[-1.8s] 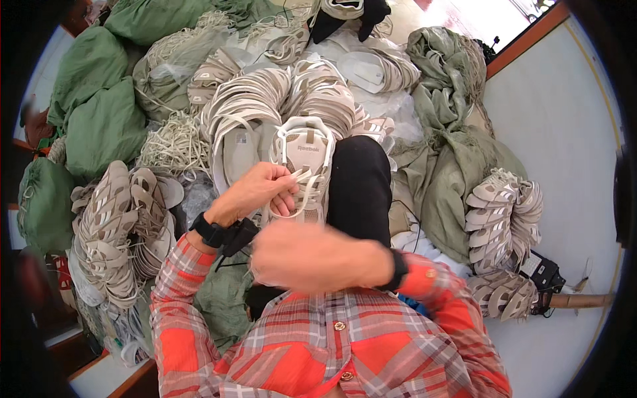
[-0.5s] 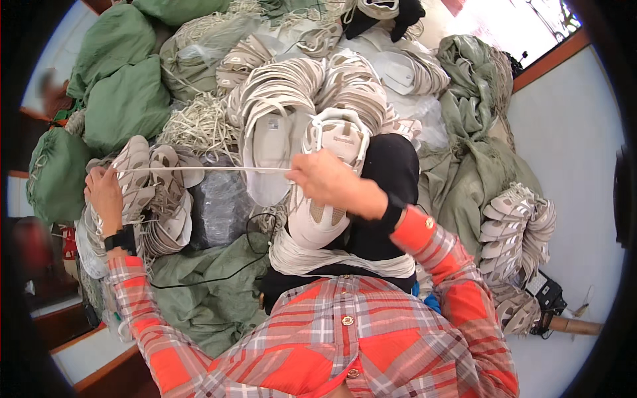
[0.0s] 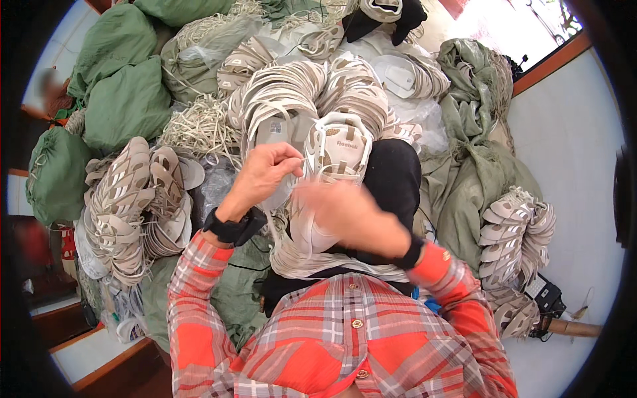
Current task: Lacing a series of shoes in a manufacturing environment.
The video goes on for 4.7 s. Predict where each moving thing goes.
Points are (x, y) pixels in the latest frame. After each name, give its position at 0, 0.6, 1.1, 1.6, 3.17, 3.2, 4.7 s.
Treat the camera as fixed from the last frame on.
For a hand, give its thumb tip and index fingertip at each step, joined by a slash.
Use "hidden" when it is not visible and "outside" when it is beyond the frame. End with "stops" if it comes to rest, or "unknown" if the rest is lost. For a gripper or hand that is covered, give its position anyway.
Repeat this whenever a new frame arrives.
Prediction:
flat white shoelace: (311, 167) (321, 168) (324, 157) (352, 158) (339, 159) (337, 159) (325, 151)
left hand: (297, 161)/(302, 158) (316, 160)/(307, 164) (277, 164)/(284, 171) (298, 156)/(305, 143) (313, 137)/(310, 138) (315, 152)/(311, 154) (316, 141)/(312, 139)
right hand: (311, 206)/(307, 201) (332, 152)/(324, 158) (403, 133)/(406, 132) (514, 162)/(512, 162) (354, 171)/(362, 169) (357, 168)/(365, 169) (335, 146)/(335, 143)

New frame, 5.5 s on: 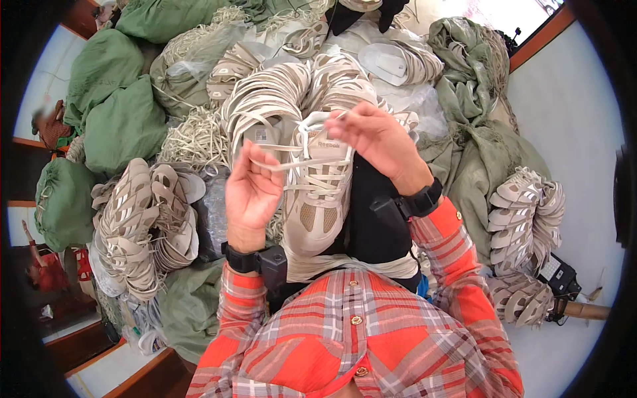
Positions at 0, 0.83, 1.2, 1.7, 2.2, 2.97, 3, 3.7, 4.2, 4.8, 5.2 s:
flat white shoelace: (309, 159) (318, 175) (248, 196) (250, 186) (246, 303) (316, 163) (316, 163) (315, 168) (314, 161) stops
left hand: (241, 154)/(244, 144) (290, 198)/(288, 191) (207, 206)/(210, 216) (151, 271)/(153, 277) (111, 222)/(116, 216) (295, 188)/(290, 186) (294, 187)/(289, 186) (299, 182)/(298, 196) (302, 187)/(301, 197) (299, 185)/(297, 195) (306, 189)/(304, 199)
right hand: (356, 115)/(354, 118) (382, 149)/(376, 146) (266, 199)/(268, 197) (353, 112)/(355, 126) (271, 301)/(267, 298) (320, 213)/(314, 185) (320, 214)/(314, 185) (322, 199)/(312, 185) (317, 188)/(321, 185) (312, 186)/(313, 184) (320, 187)/(317, 184)

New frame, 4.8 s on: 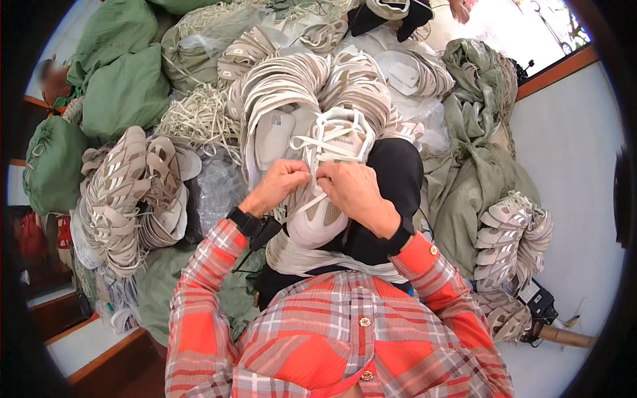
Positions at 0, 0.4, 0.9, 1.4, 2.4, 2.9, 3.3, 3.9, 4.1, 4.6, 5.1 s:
flat white shoelace: (324, 154) (329, 156) (327, 160) (329, 159) (354, 169) (346, 170) (367, 187) (346, 179) (346, 178) (343, 160) (347, 179)
left hand: (308, 177)/(305, 187) (316, 182)/(311, 192) (310, 176)/(308, 187) (313, 178)/(311, 190) (329, 197)/(324, 182) (306, 172)/(294, 191) (309, 179)/(313, 180) (332, 181)/(336, 170) (336, 179)/(338, 167) (338, 182)/(352, 169) (347, 171)/(347, 175)
right hand: (322, 179)/(323, 178) (330, 182)/(327, 178) (329, 188)/(321, 181) (333, 194)/(324, 182) (430, 153)/(431, 150) (427, 148)/(417, 138) (572, 241)/(570, 244) (370, 189)/(369, 185) (364, 192)/(366, 187) (365, 187)/(365, 182) (363, 194)/(364, 188)

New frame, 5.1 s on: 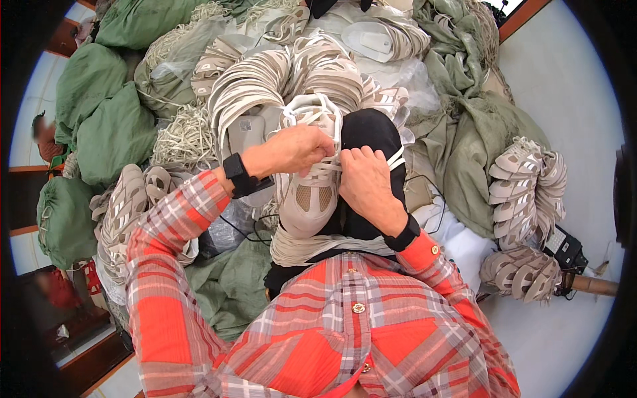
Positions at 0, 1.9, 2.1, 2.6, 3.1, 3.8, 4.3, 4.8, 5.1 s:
flat white shoelace: (326, 162) (253, 162) (299, 163) (297, 144) (294, 144) (291, 144) (290, 142) (294, 139) (289, 139)
right hand: (347, 173)/(347, 167) (271, 170)/(277, 166) (270, 200)/(272, 194) (304, 176)/(302, 157) (308, 160)/(297, 155) (301, 156)/(300, 155) (300, 153)/(299, 157) (300, 156)/(302, 152) (299, 157)/(303, 157)

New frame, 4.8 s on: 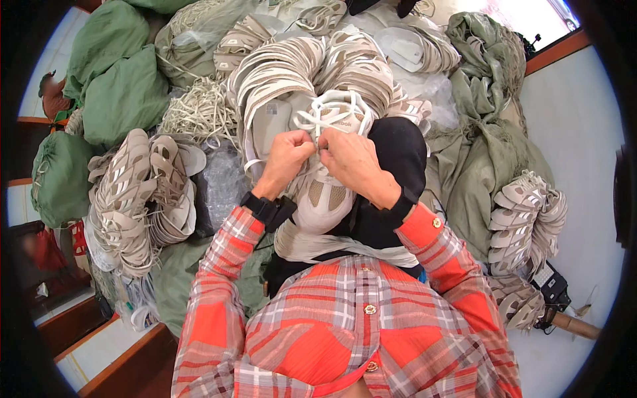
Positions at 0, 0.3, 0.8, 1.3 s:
flat white shoelace: (320, 133) (315, 133) (343, 136) (350, 143)
left hand: (310, 146)/(309, 154) (307, 150)/(303, 158) (326, 162)/(323, 152) (280, 168)/(280, 174)
right hand: (324, 152)/(326, 148) (324, 152)/(327, 153) (413, 109)/(413, 110) (533, 149)/(535, 141)

